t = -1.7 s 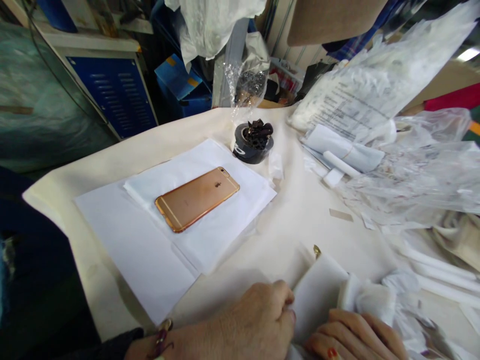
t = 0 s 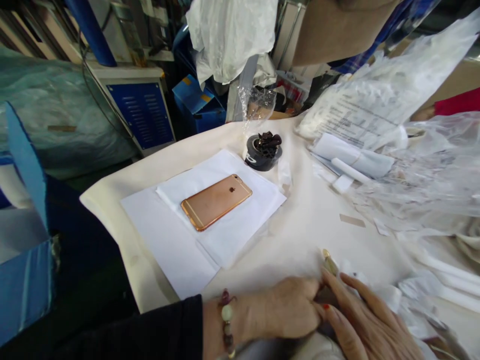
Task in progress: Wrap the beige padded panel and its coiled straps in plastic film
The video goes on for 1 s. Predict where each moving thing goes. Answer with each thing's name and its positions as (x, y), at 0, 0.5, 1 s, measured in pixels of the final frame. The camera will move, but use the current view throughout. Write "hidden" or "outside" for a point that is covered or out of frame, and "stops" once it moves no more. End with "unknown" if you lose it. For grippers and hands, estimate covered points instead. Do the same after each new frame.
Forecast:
beige padded panel with wrapped coiled straps: (337, 322) (313, 306) (331, 330)

